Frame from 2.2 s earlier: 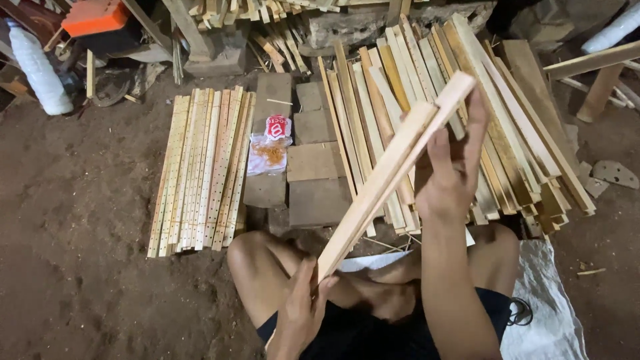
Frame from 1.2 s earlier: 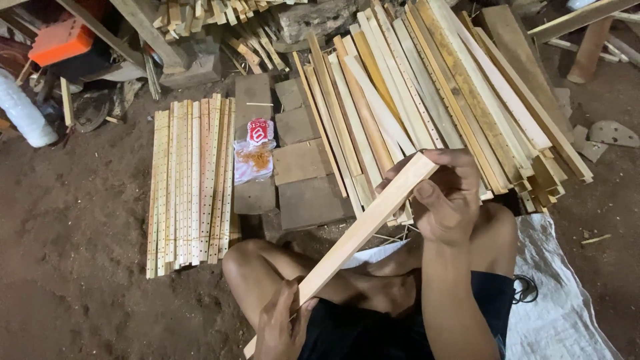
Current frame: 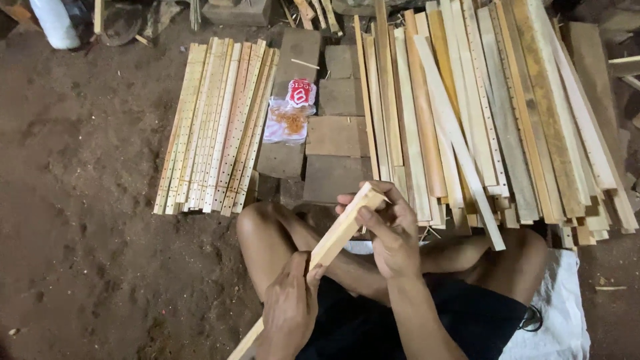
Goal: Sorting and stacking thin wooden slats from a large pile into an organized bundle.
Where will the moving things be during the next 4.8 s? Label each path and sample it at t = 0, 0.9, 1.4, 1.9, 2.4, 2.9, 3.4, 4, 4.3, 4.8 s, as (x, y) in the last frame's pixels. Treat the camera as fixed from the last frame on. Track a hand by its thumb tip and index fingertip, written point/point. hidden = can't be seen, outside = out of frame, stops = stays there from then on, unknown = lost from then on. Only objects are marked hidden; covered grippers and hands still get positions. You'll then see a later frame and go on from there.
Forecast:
pair of tan drilled wooden slats: (315, 262) (292, 224) (291, 229) (324, 252) (315, 251) (335, 254) (359, 268) (345, 258) stops
orange rubber band: hidden (293, 113) (296, 132) (357, 182) (333, 235) (371, 229) (390, 233) (367, 222) (362, 224) (357, 224)
left hand: (320, 265)/(312, 264) (286, 237)/(289, 237) (282, 240)/(285, 239) (320, 259)/(330, 266) (303, 248)/(328, 265) (325, 256)/(348, 272) (347, 273)/(351, 280) (330, 267)/(336, 252) (327, 264)/(351, 265) (326, 264)/(351, 282)
right hand: (359, 214)/(364, 188) (292, 126)/(290, 122) (304, 133)/(298, 132) (370, 184)/(366, 183) (356, 275)/(365, 275) (436, 249)/(439, 228) (423, 228)/(416, 170) (380, 248)/(372, 181) (379, 210)/(362, 188) (370, 231)/(353, 217)

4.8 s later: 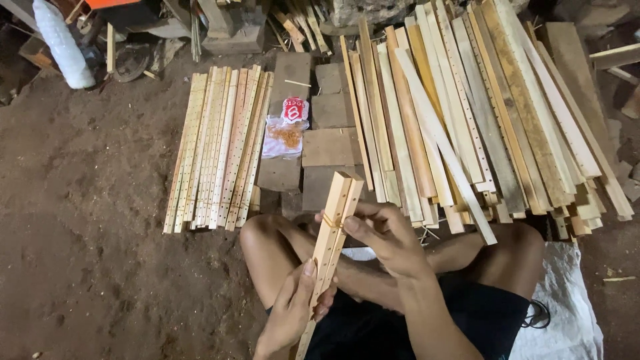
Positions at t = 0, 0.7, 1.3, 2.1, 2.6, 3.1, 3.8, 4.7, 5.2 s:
pair of tan drilled wooden slats: (325, 258) (321, 251) (206, 266) (319, 272) (315, 264) (297, 236) (287, 218) (311, 238) (337, 257)
orange rubber band: (332, 222) (325, 210) (366, 251) hidden hidden hidden hidden hidden hidden
orange rubber band: hidden hidden hidden hidden hidden hidden (283, 128) (344, 241) (370, 207)
left hand: (311, 264)/(336, 281) (330, 270)/(336, 269) (90, 286)/(93, 253) (316, 283)/(301, 243) (321, 267)/(325, 270) (296, 243)/(307, 249) (286, 224)/(296, 232) (324, 250)/(331, 239) (347, 261)/(342, 256)
right hand: (344, 228)/(330, 216) (345, 253)/(336, 189) (378, 264)/(367, 246) (338, 232)/(340, 197) (323, 222)/(324, 203) (297, 166)/(299, 164) (291, 138)/(287, 135) (351, 247)/(338, 240) (371, 228)/(368, 194)

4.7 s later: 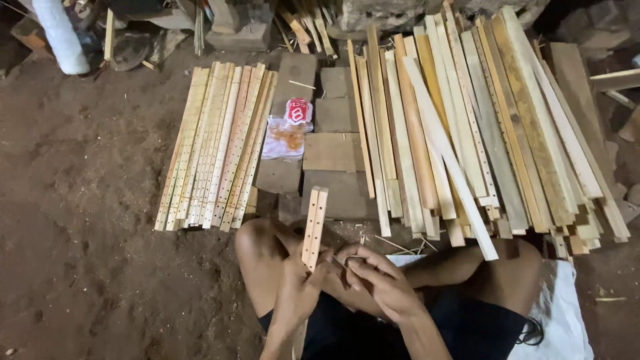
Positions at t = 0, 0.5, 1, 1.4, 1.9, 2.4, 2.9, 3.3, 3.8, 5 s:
pair of tan drilled wooden slats: (310, 255) (335, 274) (339, 278) (325, 269) (337, 268) (340, 278) (334, 272) (340, 271) (341, 269) (262, 169)
orange rubber band: (345, 260) (376, 228) (361, 260) (349, 261) (362, 246) (365, 254) (346, 257) (349, 252) (345, 250) (243, 84)
left hand: (324, 269)/(331, 257) (349, 284)/(344, 277) (345, 298)/(347, 285) (336, 292)/(340, 268) (363, 280)/(340, 232) (345, 296)/(353, 250) (346, 288)/(327, 240) (348, 288)/(328, 244) (346, 290)/(328, 267) (224, 263)/(226, 266)
right hand: (352, 266)/(339, 258) (376, 250)/(374, 214) (365, 279)/(365, 236) (370, 293)/(394, 299) (397, 249)/(398, 208) (360, 260)/(361, 248) (354, 272)/(341, 234) (352, 264)/(342, 238) (349, 259)/(341, 237) (226, 178)/(255, 155)

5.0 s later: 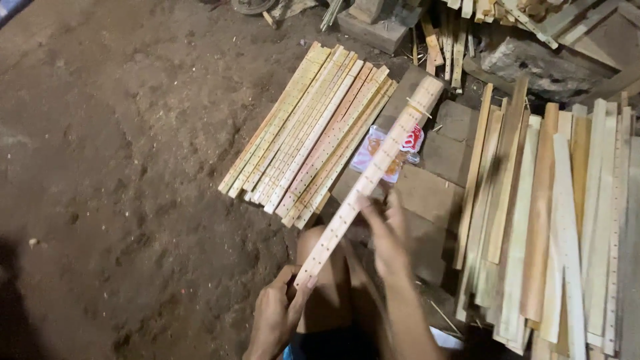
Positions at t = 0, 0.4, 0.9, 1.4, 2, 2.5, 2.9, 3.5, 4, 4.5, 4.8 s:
pair of tan drilled wooden slats: (365, 187) (329, 126) (333, 123) (331, 129) (329, 140) (329, 140) (329, 140) (329, 140) hidden hidden hidden
white drilled wooden slat: (570, 245) (570, 245) (570, 245) (570, 245) (570, 245) (570, 245) (570, 245) (544, 244) (512, 233) (515, 250) (510, 251)
orange rubber band: (418, 107) (362, 54) (369, 51) hidden hidden hidden hidden hidden hidden hidden hidden
left hand: (309, 282)/(305, 282) (298, 184)/(290, 175) (302, 153)/(303, 151) (304, 157)/(304, 153) (327, 169)/(319, 155) (455, 307)/(461, 291) (539, 346)/(554, 321) outside/(628, 342) (624, 308)/(596, 279) (613, 319)/(592, 292) (605, 318)/(584, 291)
right hand: (360, 203)/(382, 181) (316, 147)/(332, 125) (318, 126)/(321, 115) (319, 136)/(318, 123) (343, 178)/(345, 163) (470, 305)/(477, 283) outside/(590, 340) outside outside outside outside

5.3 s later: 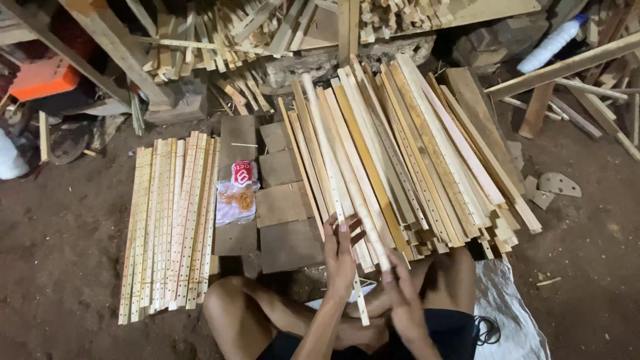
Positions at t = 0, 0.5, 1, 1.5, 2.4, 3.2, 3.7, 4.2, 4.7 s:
white drilled wooden slat: (337, 205) (303, 199) (368, 206) (366, 230) (365, 222) (336, 216) (332, 192) (337, 182) (304, 193)
pale drilled wooden slat: (352, 185) (304, 194) (378, 208) (372, 232) (372, 226) (376, 228) (380, 223) (369, 228) (328, 242)
cream drilled wooden slat: hidden hidden hidden hidden hidden hidden hidden (371, 164) (361, 180)
left hand: (344, 227)/(342, 213) (319, 232)/(312, 217) (332, 308)/(320, 285) (331, 323)/(325, 313) (362, 292)/(353, 275) (349, 271)/(344, 261) (345, 222)/(330, 202) (355, 215)/(347, 210) (324, 224)/(334, 219)
right hand: (386, 274)/(384, 250) (344, 311)/(345, 282) (393, 175)/(420, 128) (397, 198)/(419, 163) (366, 252)/(368, 231) (377, 236)/(378, 221) (380, 234)/(384, 222) (371, 234)/(377, 222) (375, 223)/(382, 208)

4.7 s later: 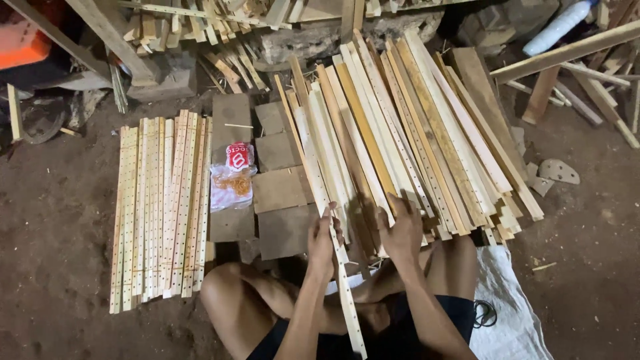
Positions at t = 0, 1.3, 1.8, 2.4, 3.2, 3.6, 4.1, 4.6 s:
pale drilled wooden slat: (330, 230) (284, 203) (273, 218) (310, 267) (310, 268) (317, 279) (313, 281) (311, 296)
cream drilled wooden slat: (366, 165) (285, 190) (280, 214) (319, 268) (319, 271) (325, 284) (322, 287) (322, 305)
left hand: (327, 211)/(336, 206) (285, 209)/(309, 204) (269, 208)/(283, 197) (303, 306)/(310, 280) (300, 317)/(313, 300) (300, 329)/(316, 310) (297, 333)/(314, 315) (290, 347)/(294, 320)
right hand: (379, 211)/(387, 195) (332, 288)/(330, 260) (325, 315)/(321, 285) (341, 183)/(360, 124) (371, 214)/(350, 169) (372, 226)/(342, 188) (361, 239)/(338, 208) (387, 265)/(382, 218)

